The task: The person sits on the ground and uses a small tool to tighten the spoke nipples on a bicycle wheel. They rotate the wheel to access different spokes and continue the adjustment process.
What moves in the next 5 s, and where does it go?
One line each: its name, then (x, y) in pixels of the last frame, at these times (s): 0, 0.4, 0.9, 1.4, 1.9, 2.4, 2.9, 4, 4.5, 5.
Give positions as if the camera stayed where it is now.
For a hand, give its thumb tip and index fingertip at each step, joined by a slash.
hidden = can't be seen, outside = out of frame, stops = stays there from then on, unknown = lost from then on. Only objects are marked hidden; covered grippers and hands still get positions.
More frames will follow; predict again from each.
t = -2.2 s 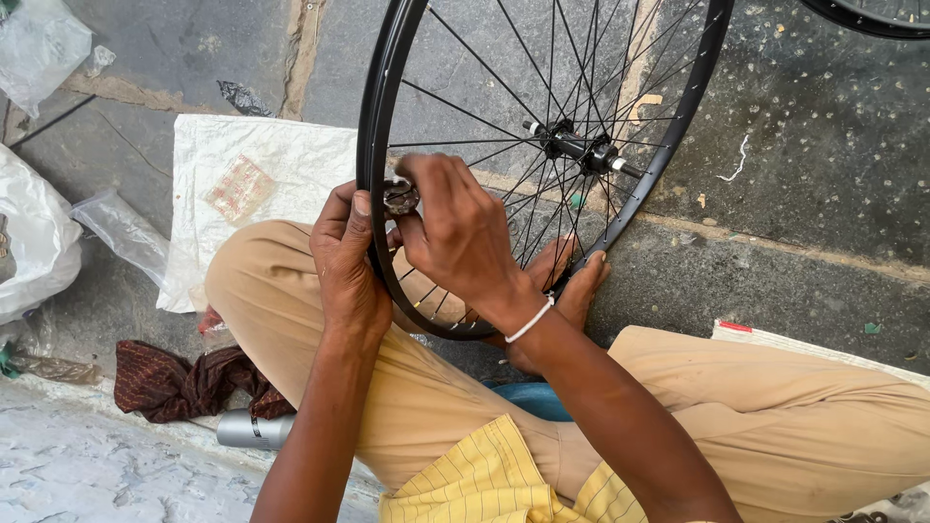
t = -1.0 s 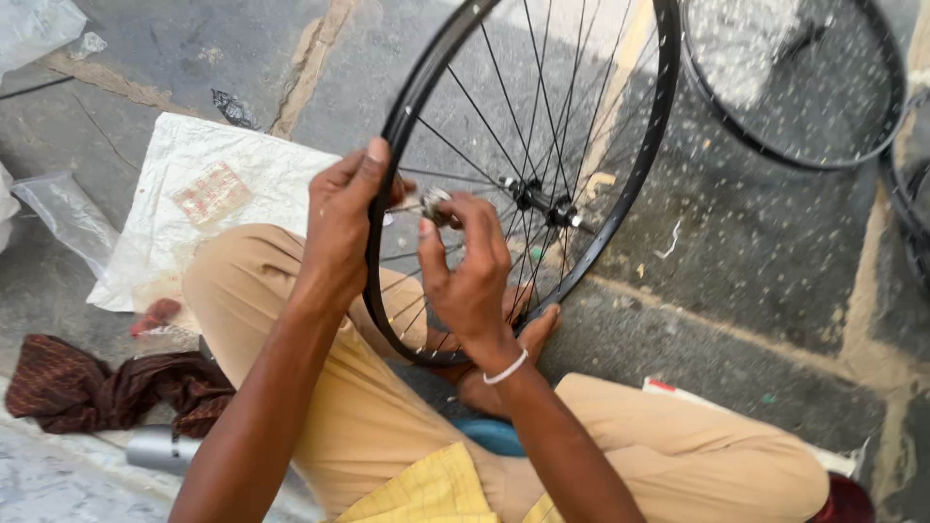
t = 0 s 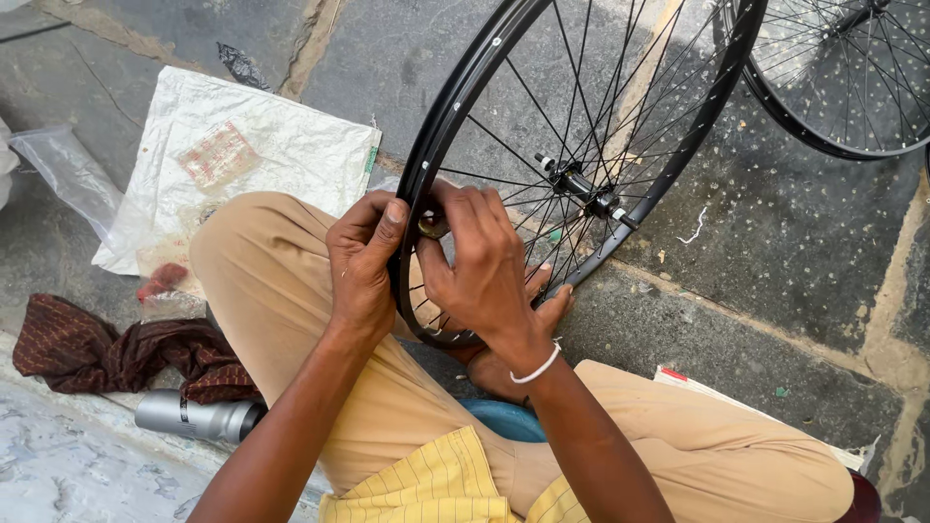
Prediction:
black spoked bicycle wheel: (573, 177) (580, 180) (587, 186) (586, 184) (584, 187) (573, 188) (582, 187) (581, 186) (585, 190) (587, 193)
small round metal spoke wrench: (432, 221) (433, 219) (435, 221) (433, 219) (433, 226) (425, 222) (468, 207) (427, 206) (433, 209) (441, 210)
left hand: (401, 205)/(420, 208) (400, 209)/(418, 215) (400, 208)/(417, 208) (400, 208)/(419, 203) (397, 211)/(408, 212) (394, 145)/(424, 184) (390, 207)/(417, 244) (393, 205)/(409, 201) stops
right hand: (433, 232)/(441, 183) (439, 228)/(440, 191) (435, 225)/(446, 179) (432, 230)/(442, 183) (428, 241)/(436, 193) (429, 232)/(431, 205) (457, 228)/(467, 197) (432, 224)/(441, 196) (431, 235)/(451, 211) (438, 239)/(452, 214)

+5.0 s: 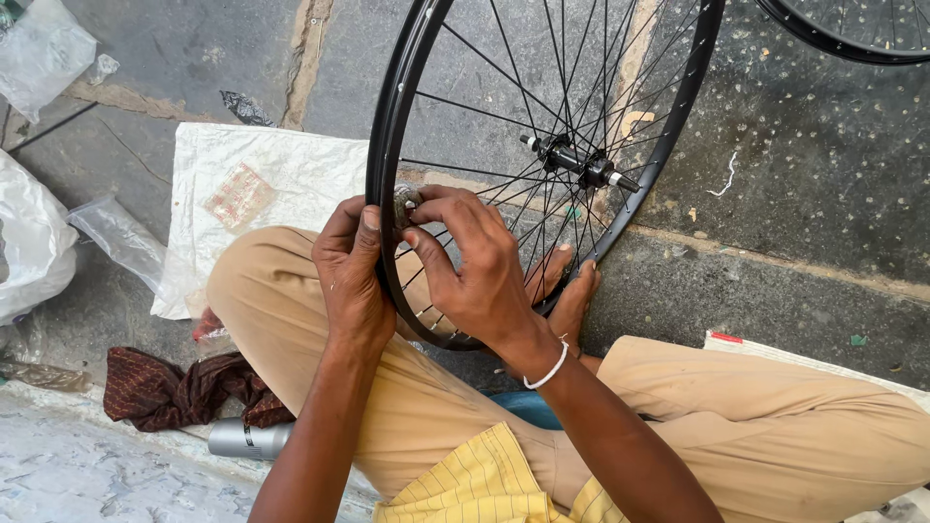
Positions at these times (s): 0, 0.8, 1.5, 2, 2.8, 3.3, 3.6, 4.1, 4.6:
black spoked bicycle wheel: (561, 157) (564, 154) (537, 170) (548, 137) (553, 131) stops
small round metal spoke wrench: (407, 202) (410, 207) (426, 211) (433, 208) (414, 217) (422, 207) stops
left hand: (368, 207)/(384, 203) (369, 209)/(383, 194) (340, 150)/(385, 187) (398, 211)/(413, 215) (399, 204)/(421, 203) (401, 205)/(420, 202) (399, 207)/(419, 204) (396, 209)/(411, 202) (396, 209)/(411, 209)
right hand: (410, 232)/(418, 204) (408, 213)/(418, 192) (422, 218)/(432, 204) (435, 235)/(442, 190) (425, 244)/(427, 211) (432, 241)/(436, 211) (429, 221)/(428, 176) (416, 213)/(421, 172) (423, 217)/(420, 183)

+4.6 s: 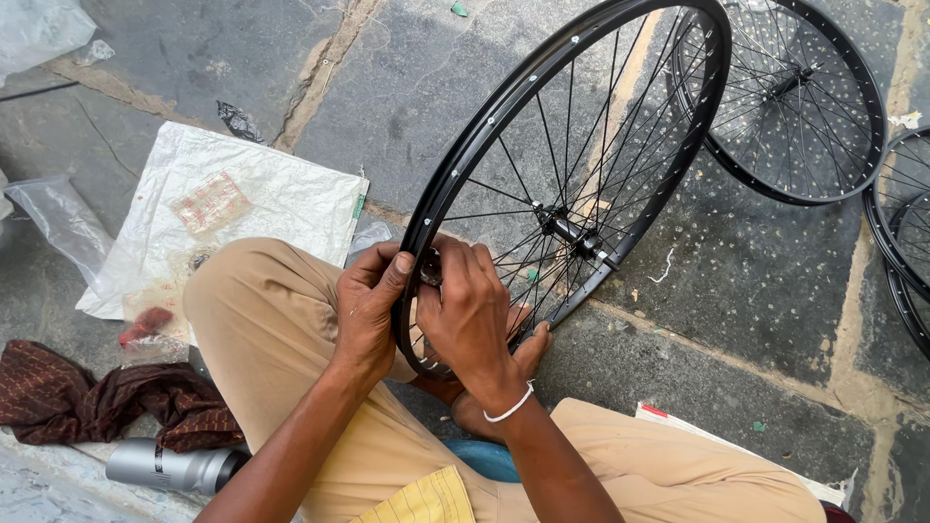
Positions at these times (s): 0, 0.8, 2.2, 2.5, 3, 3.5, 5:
small round metal spoke wrench: (430, 267) (448, 270) (425, 245) (419, 247) (422, 246) (418, 249) (436, 257)
left hand: (406, 260)/(416, 262) (396, 252)/(415, 258) (393, 241)/(402, 237) (391, 237)/(402, 234) (394, 239)/(404, 238) (390, 237)/(399, 236) (411, 246)/(427, 236)
right hand: (430, 272)/(434, 241) (434, 283)/(449, 254) (433, 285)/(443, 244) (421, 257)/(430, 216) (422, 255)/(435, 216) (421, 255)/(429, 211) (440, 284)/(444, 264)

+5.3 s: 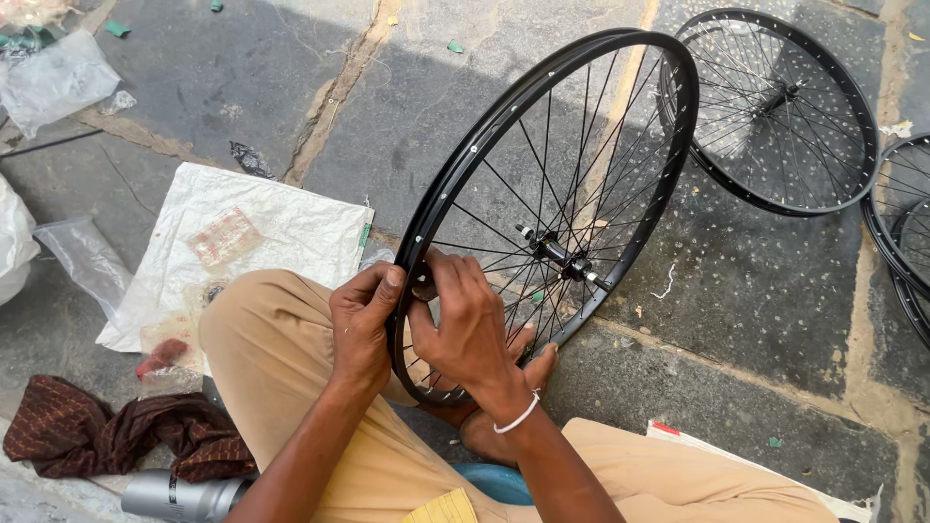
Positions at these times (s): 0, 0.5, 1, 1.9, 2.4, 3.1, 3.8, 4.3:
left hand: (397, 269)/(414, 274) (390, 266)/(407, 268) (389, 271)/(404, 261) (390, 274)/(408, 273) (383, 267)/(396, 269) (381, 268)/(395, 269) (382, 270)/(396, 271) (385, 278)/(410, 273)
right hand: (421, 291)/(427, 251) (418, 290)/(427, 248) (416, 288)/(432, 257) (421, 304)/(433, 261) (425, 290)/(423, 250) (415, 297)/(420, 252) (420, 302)/(427, 271) (410, 299)/(428, 284)

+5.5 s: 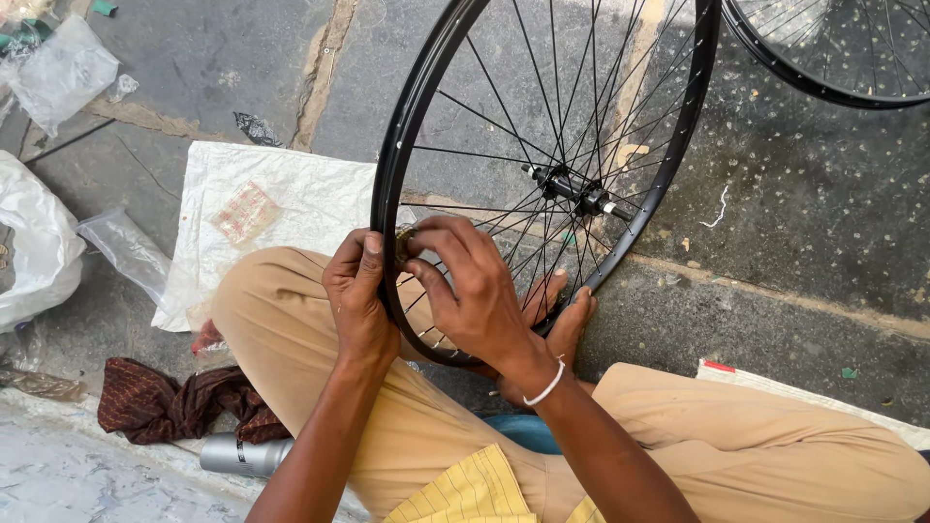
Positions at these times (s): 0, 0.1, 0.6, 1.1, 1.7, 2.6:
right hand: (413, 268)/(417, 241) (418, 256)/(415, 219) (417, 252)/(421, 221) (414, 254)/(416, 218) (417, 260)/(418, 213) (414, 251)/(423, 225)

